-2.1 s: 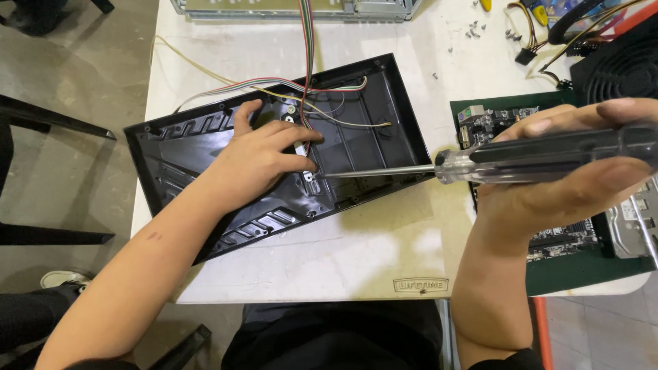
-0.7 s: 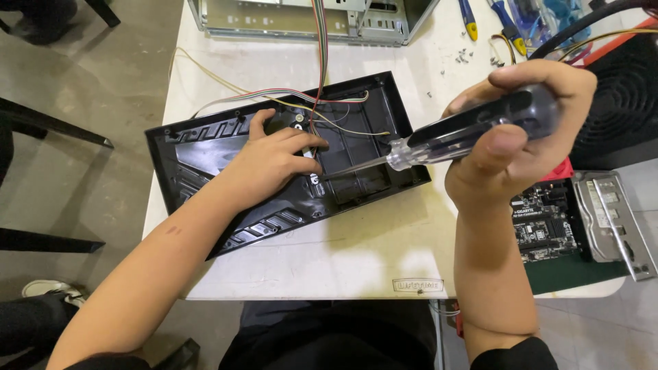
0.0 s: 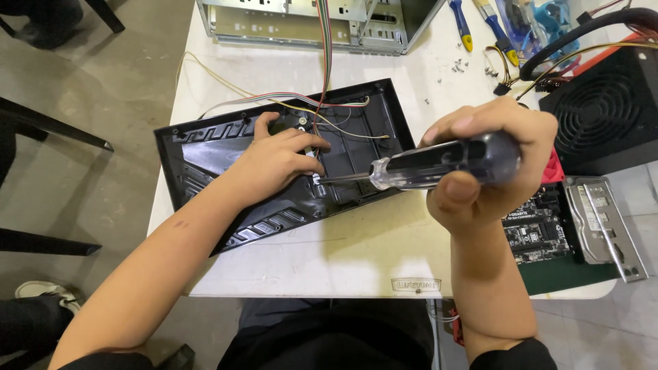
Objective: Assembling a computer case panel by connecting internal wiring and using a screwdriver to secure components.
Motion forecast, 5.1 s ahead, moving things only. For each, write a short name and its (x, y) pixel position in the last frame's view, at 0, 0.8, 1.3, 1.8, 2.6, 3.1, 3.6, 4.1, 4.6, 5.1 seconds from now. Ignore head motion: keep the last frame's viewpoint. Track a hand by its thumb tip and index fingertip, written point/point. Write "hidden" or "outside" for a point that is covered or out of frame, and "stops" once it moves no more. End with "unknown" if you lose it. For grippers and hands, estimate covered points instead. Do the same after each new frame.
screwdriver with black and clear handle: (419, 169) (380, 133) (366, 142) (355, 131) (350, 128) (335, 116) (327, 142) (355, 154) (336, 88) (323, 103)
left hand: (310, 166)/(316, 174) (313, 169)/(315, 173) (312, 169)/(316, 170) (311, 168)/(313, 170) (311, 168)/(312, 171) (312, 169)/(312, 172) (310, 167)/(310, 169) (311, 169)/(313, 172) (301, 164)/(302, 168) (292, 160)/(298, 164)
right hand: (462, 186)/(462, 123) (383, 119)/(417, 66) (333, 129)/(350, 85) (346, 95)/(344, 77) (393, 73)/(348, 47) (350, 55)/(336, 37) (326, 37)/(313, 43) (389, 71)/(359, 62) (305, 52)/outside (296, 72)/(311, 32)

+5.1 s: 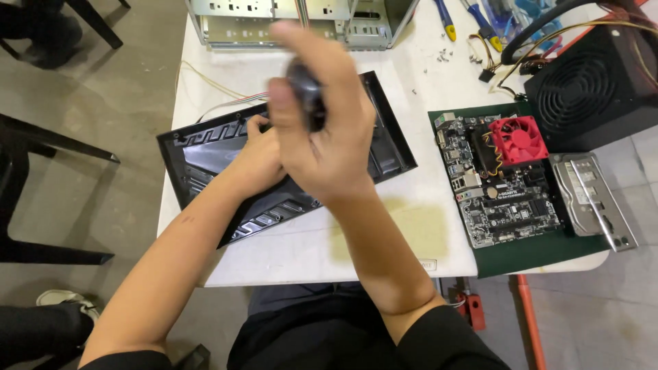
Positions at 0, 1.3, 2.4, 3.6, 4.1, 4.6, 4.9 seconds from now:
screwdriver with black and clear handle: (307, 92) (292, 101) (294, 96) (378, 64) (378, 42) (357, 112) (359, 65)
black plastic case front panel: (284, 187) (285, 177) (299, 185) (288, 192) (287, 191) (286, 201) (288, 196)
small wired port board with white bracket: hidden (301, 149) hidden (305, 162) (305, 169) stops
left hand: (289, 156)/(295, 159) (306, 161)/(310, 160) (310, 175)/(309, 167) (307, 179)/(305, 172) (307, 179)/(312, 172) (309, 184)/(312, 177) (310, 185)/(310, 179)
right hand: (282, 67)/(291, 30) (260, 22)/(258, 47) (294, 28)/(280, 29) (371, 58)/(350, 83) (350, 86)/(348, 100) (385, 100)/(362, 96) (309, 28)/(321, 63)

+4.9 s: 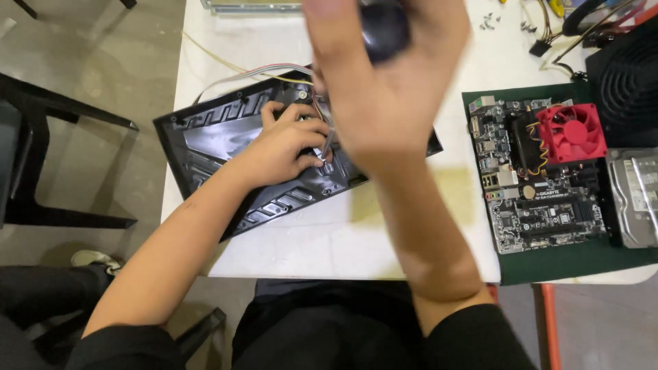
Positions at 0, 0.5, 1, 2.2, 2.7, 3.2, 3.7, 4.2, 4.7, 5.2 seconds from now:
screwdriver with black and clear handle: (378, 36) (283, 96) (355, 162) (347, 132) (341, 151) (298, 157) (342, 177) (312, 102) (331, 148) (297, 171)
black plastic case front panel: (298, 180) (274, 198) (294, 183) (294, 177) stops
left hand: (322, 168)/(323, 162) (322, 168)/(325, 163) (323, 168)/(326, 163) (322, 161)/(320, 162) (322, 158)/(324, 159) (322, 153)/(324, 161) (324, 152)/(326, 155) (323, 158)/(328, 161) stops
right hand: outside/(327, 33) (235, 54)/(223, 56) (386, 130)/(392, 121) (366, 2)/(347, 3) (363, 46)/(345, 44) (311, 104)/(334, 55) (352, 200)/(346, 177) (308, 30)/(307, 6) (407, 42)/(389, 48) (327, 119)/(333, 133)

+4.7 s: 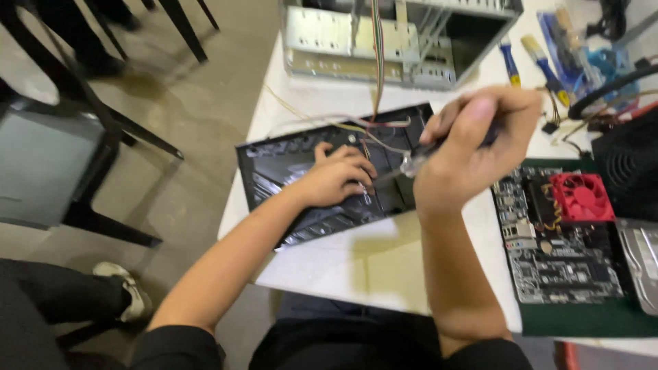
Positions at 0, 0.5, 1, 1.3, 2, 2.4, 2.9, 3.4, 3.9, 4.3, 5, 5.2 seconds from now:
screwdriver with black and clear handle: (419, 156) (399, 167) (396, 130) (385, 142) (389, 155) (414, 92) (402, 141) (470, 91) (436, 64) (433, 134) (518, 125) (577, 133)
black plastic case front panel: (341, 203) (339, 203) (344, 200) (342, 199) (343, 199) (334, 199) (339, 200) (336, 178) (339, 184) (332, 186) (335, 178) (337, 179)
small wired port board with white bracket: (363, 186) (355, 179) (355, 179) hidden hidden hidden (350, 175) (349, 158) (347, 165) (344, 161) stops
left hand: (363, 194)/(369, 189) (365, 193)/(363, 185) (364, 192)/(363, 185) (361, 191)/(355, 179) (360, 190)/(358, 183) (353, 188)/(351, 184) (359, 185)/(355, 172) (336, 145)/(343, 137) (336, 166)/(347, 147) (335, 161)/(338, 137) (323, 152)/(341, 132) (328, 151)/(339, 140)
right hand: (482, 96)/(465, 99) (428, 134)/(425, 145) (410, 92)/(383, 107) (377, 119)/(345, 109) (378, 137)/(327, 115) (396, 67)/(397, 61) (395, 90)/(391, 62) (466, 68)/(481, 32) (422, 41)/(423, 49) (433, 117)/(419, 118) (619, 66)/(589, 70) outside

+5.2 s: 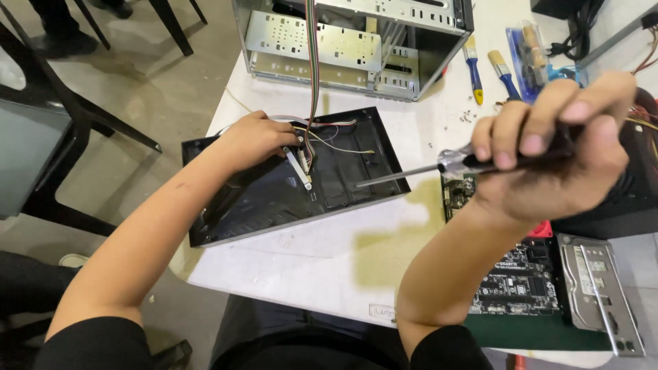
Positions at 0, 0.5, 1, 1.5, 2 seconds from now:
screwdriver with black and clear handle: (473, 159) (462, 151) (465, 158) (458, 158) (457, 161)
left hand: (284, 155)/(296, 144) (286, 147)/(288, 148) (294, 161)/(295, 159) (293, 161)/(292, 158) (292, 157)/(297, 151)
right hand: (597, 124)/(567, 119) (565, 112)/(542, 109) (580, 124)/(554, 120) (555, 118)/(537, 115) (562, 131)/(543, 124)

